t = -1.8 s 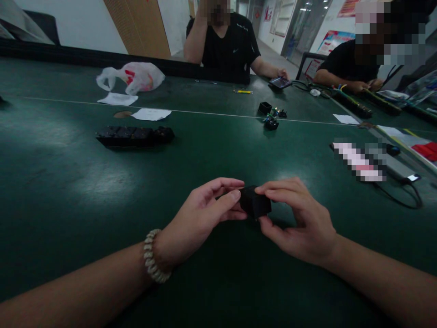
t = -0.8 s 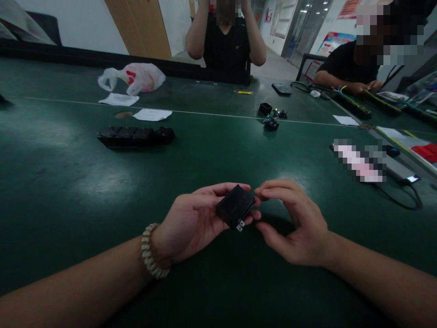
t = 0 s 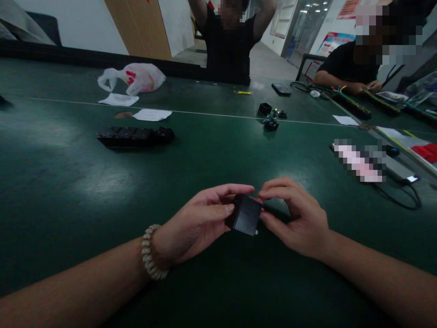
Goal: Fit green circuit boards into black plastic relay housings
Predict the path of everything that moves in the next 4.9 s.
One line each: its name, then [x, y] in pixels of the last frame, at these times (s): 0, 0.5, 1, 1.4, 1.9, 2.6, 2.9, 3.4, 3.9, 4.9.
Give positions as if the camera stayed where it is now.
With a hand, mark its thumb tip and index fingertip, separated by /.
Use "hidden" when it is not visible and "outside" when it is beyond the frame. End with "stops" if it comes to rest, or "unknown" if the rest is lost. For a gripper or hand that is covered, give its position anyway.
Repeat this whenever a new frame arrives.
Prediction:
black plastic relay housing: [246, 214] [247, 205] [253, 200] [250, 201] [245, 199] [248, 201] [247, 199] [250, 203] [250, 198] [249, 192]
left hand: [239, 209]/[253, 189] [252, 220]/[250, 194] [246, 221]/[240, 175] [248, 202]/[247, 187] [247, 210]/[244, 188] [244, 197]/[244, 187] [237, 188]/[242, 188] [245, 201]/[242, 186] [247, 206]/[246, 186] [248, 207]/[241, 181]
right hand: [260, 214]/[258, 199] [256, 217]/[255, 197] [266, 208]/[260, 202] [265, 208]/[254, 212] [253, 215]/[256, 183] [257, 213]/[252, 186] [254, 216]/[258, 182] [256, 217]/[260, 191] [260, 215]/[261, 190] [254, 205]/[254, 181]

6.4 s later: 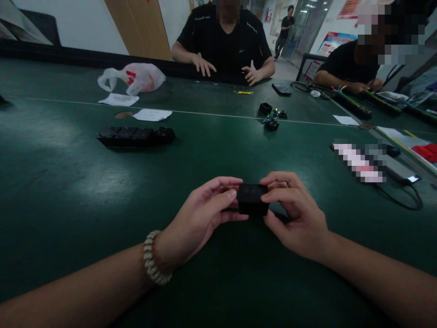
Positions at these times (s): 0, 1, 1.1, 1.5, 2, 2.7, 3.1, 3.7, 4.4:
black plastic relay housing: [253, 200] [248, 200] [249, 199] [252, 204] [249, 211] [242, 227] [248, 222] [248, 210] [246, 199]
left hand: [243, 191]/[245, 185] [247, 211]/[242, 184] [247, 209]/[244, 182] [237, 188]/[242, 180] [240, 197]/[244, 192] [247, 200]/[253, 207] [248, 200]/[254, 203] [248, 210]/[251, 190] [249, 212]/[246, 188]
right hand: [268, 210]/[262, 204] [253, 216]/[257, 182] [255, 215]/[260, 179] [267, 216]/[265, 198] [263, 224]/[265, 195] [258, 231]/[249, 213] [261, 224]/[251, 217] [253, 236]/[252, 188] [256, 211]/[258, 183]

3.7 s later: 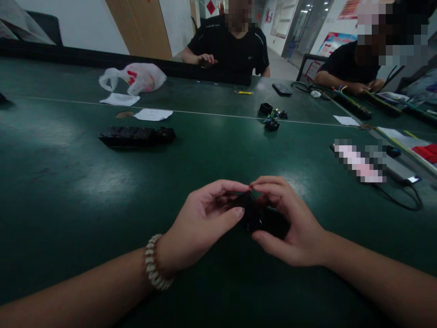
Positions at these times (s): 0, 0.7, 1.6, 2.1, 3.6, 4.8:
black plastic relay housing: [250, 211] [247, 200] [254, 205] [251, 203] [251, 204] [256, 200]
left hand: [249, 211]/[252, 191] [251, 214]/[247, 189] [244, 207]/[246, 184] [256, 226]/[250, 194] [248, 197]/[244, 188] [258, 220]/[254, 199]
right hand: [254, 238]/[253, 190] [257, 212]/[259, 184] [263, 219]/[261, 197] [258, 214]/[259, 185] [261, 216]/[258, 187] [259, 217]/[259, 197]

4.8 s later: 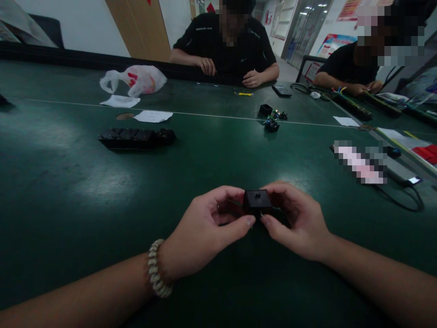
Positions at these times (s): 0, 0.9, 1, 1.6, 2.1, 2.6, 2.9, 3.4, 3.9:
left hand: [259, 222]/[256, 201] [259, 224]/[253, 203] [260, 225]/[252, 201] [255, 203]/[252, 193] [254, 212]/[247, 190] [255, 212]/[246, 187] [254, 211]/[248, 188] [254, 211]/[248, 189] [253, 208]/[251, 192]
right hand: [260, 220]/[260, 199] [258, 224]/[259, 206] [261, 223]/[261, 205] [272, 223]/[264, 222] [272, 210]/[267, 185] [261, 219]/[259, 190] [262, 220]/[260, 190] [263, 215]/[265, 187] [260, 222]/[258, 207]

